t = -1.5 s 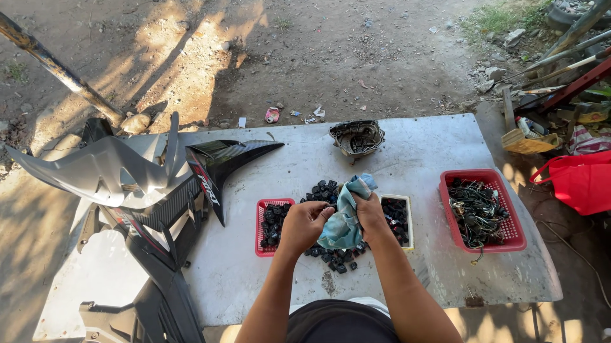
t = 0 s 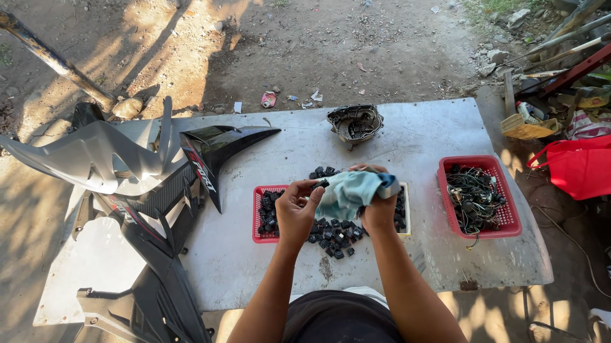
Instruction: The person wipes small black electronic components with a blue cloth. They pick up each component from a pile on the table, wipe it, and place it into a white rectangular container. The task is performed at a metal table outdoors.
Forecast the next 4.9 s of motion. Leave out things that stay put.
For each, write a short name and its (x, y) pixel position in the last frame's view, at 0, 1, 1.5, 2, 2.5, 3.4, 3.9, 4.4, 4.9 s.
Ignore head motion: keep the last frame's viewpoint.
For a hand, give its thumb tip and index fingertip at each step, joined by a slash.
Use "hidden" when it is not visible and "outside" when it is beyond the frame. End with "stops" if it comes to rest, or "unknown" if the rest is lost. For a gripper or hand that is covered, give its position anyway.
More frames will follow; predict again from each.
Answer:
light blue cloth: (349, 193) (349, 216) (341, 203) (339, 221) stops
small black electronic component: (323, 184) (321, 192) (326, 197) (324, 200) (322, 195) (323, 203) (325, 205) stops
left hand: (322, 188)/(318, 183) (318, 192)/(327, 187) (331, 203)/(335, 188) (329, 204)/(331, 197) (325, 202)/(324, 188) (324, 206)/(328, 199) (326, 209)/(328, 200) stops
right hand: (335, 195)/(339, 188) (360, 196)/(359, 193) (341, 198)/(346, 181) (337, 201)/(346, 217) (336, 201)/(344, 216) (335, 206)/(336, 207) (337, 205)/(339, 212) (339, 206)/(337, 203) (339, 205)/(337, 201)

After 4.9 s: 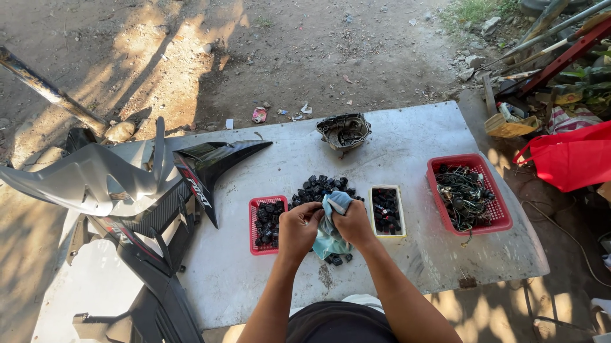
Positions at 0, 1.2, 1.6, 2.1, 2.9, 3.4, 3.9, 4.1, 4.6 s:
light blue cloth: (330, 225) (330, 225) (330, 221) (330, 225) (331, 222) (325, 215) stops
left hand: (321, 212)/(323, 204) (320, 211)/(321, 203) (319, 208)/(321, 201) (322, 210)/(323, 202) (322, 204)/(310, 194) (313, 202)/(302, 194) (320, 205)/(310, 198) (317, 205)/(304, 196) (306, 206)/(308, 200)
right hand: (332, 210)/(329, 205) (328, 211)/(330, 216) (331, 215)/(329, 209) (332, 211)/(333, 216) (330, 202)/(330, 190) (331, 199)/(328, 190) (334, 196)/(333, 193) (330, 202)/(329, 197) (325, 212)/(324, 202)

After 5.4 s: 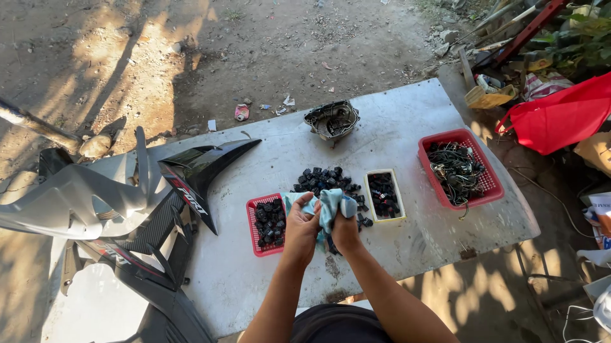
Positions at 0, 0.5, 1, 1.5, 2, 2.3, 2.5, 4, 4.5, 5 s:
light blue cloth: (328, 208) (331, 205) (333, 190) (343, 197) (339, 201) (336, 202) (335, 203) (333, 202) (328, 209) (330, 211)
small black electronic component: hidden hidden hidden (327, 192) (321, 189) (328, 194) (325, 195) (313, 196) (318, 197) (310, 193)
left hand: (322, 206)/(308, 194) (315, 208)/(310, 191) (326, 199)/(318, 177) (334, 193)/(330, 190) (323, 190)/(321, 190) (332, 196)/(332, 200) (328, 196)/(329, 204) (314, 200)/(319, 213) (319, 202)/(327, 210) (311, 194)/(317, 199)
right hand: (315, 207)/(319, 197) (327, 199)/(326, 188) (340, 191)/(332, 189) (339, 193)/(338, 188) (335, 197)/(336, 188) (338, 197)/(335, 194) (338, 195)/(333, 192) (341, 186)/(337, 184) (328, 199)/(329, 204) (339, 193)/(335, 194)

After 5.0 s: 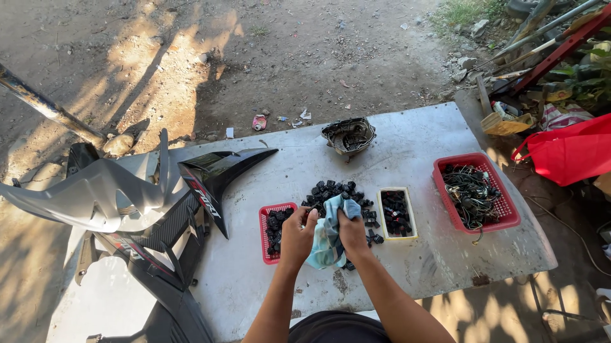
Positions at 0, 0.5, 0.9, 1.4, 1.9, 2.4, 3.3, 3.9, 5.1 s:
light blue cloth: (330, 229) (327, 225) (323, 227) (327, 243) (329, 248) (346, 245) (352, 240) (342, 244) (339, 272)
small black electronic component: (311, 210) (308, 209) (309, 211) (321, 219) (327, 223) (343, 219) (384, 236) hidden hidden
left hand: (312, 211)/(318, 216) (309, 214)/(312, 207) (312, 213)/(314, 211) (323, 223)/(321, 221) (324, 227)/(323, 221) (339, 224)/(344, 219) (384, 238)/(382, 239) (363, 242)/(364, 245) (328, 252)/(321, 247)
right hand: (341, 211)/(336, 212) (335, 214)/(334, 214) (327, 208)/(319, 207) (331, 216)/(326, 214) (339, 220)/(333, 226) (344, 219)/(342, 212) (385, 242)/(385, 234) (379, 245)/(376, 244) (330, 251)/(329, 247)

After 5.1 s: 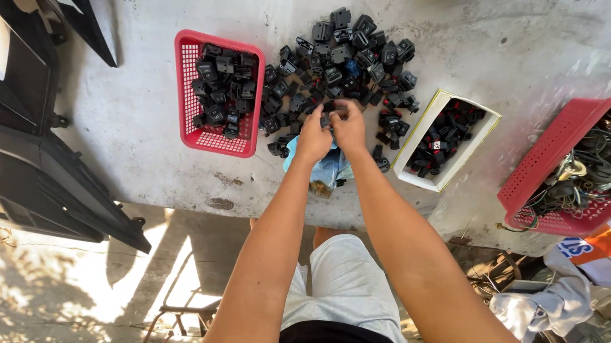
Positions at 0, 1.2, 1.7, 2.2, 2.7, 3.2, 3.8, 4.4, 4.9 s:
light blue cloth: (327, 168) (360, 253) outside outside hidden hidden outside outside outside
small black electronic component: (327, 113) (312, 225) outside outside hidden hidden hidden hidden hidden
left hand: (326, 126)/(320, 107) (338, 239)/(339, 210) outside unknown
right hand: (333, 113)/(336, 102) (363, 273)/(354, 252) outside/(559, 317) unknown

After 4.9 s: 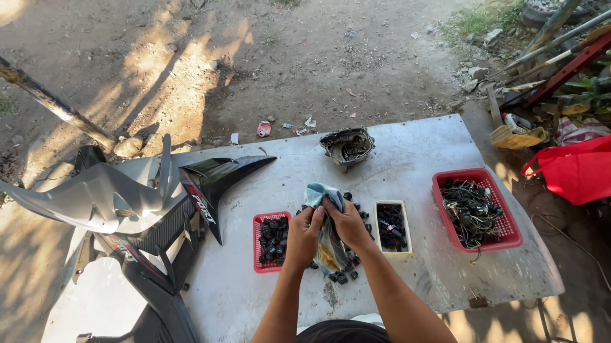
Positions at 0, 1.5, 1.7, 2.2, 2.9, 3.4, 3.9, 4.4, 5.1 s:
light blue cloth: (327, 227) (320, 240) (331, 263) (307, 223) (307, 219) (291, 228) (312, 245) (317, 256) (317, 249)
small black electronic component: (317, 208) (301, 210) (299, 210) (292, 211) (266, 215) (276, 221) (297, 228) (302, 230) (305, 231)
left hand: (321, 208)/(322, 229) (299, 208)/(297, 225) (301, 209)/(301, 220) (293, 210)/(295, 229) (262, 216)/(265, 228) (277, 226)/(283, 234) (298, 231)/(301, 244) (302, 231)/(308, 241) (304, 236)/(309, 240)
right hand: (327, 197)/(326, 217) (317, 228)/(309, 229) (317, 249)/(305, 238) (317, 215)/(310, 223) (322, 198)/(321, 201) (293, 220)/(290, 229) (312, 219)/(308, 234) (309, 226)/(306, 240) (312, 227)/(310, 244)

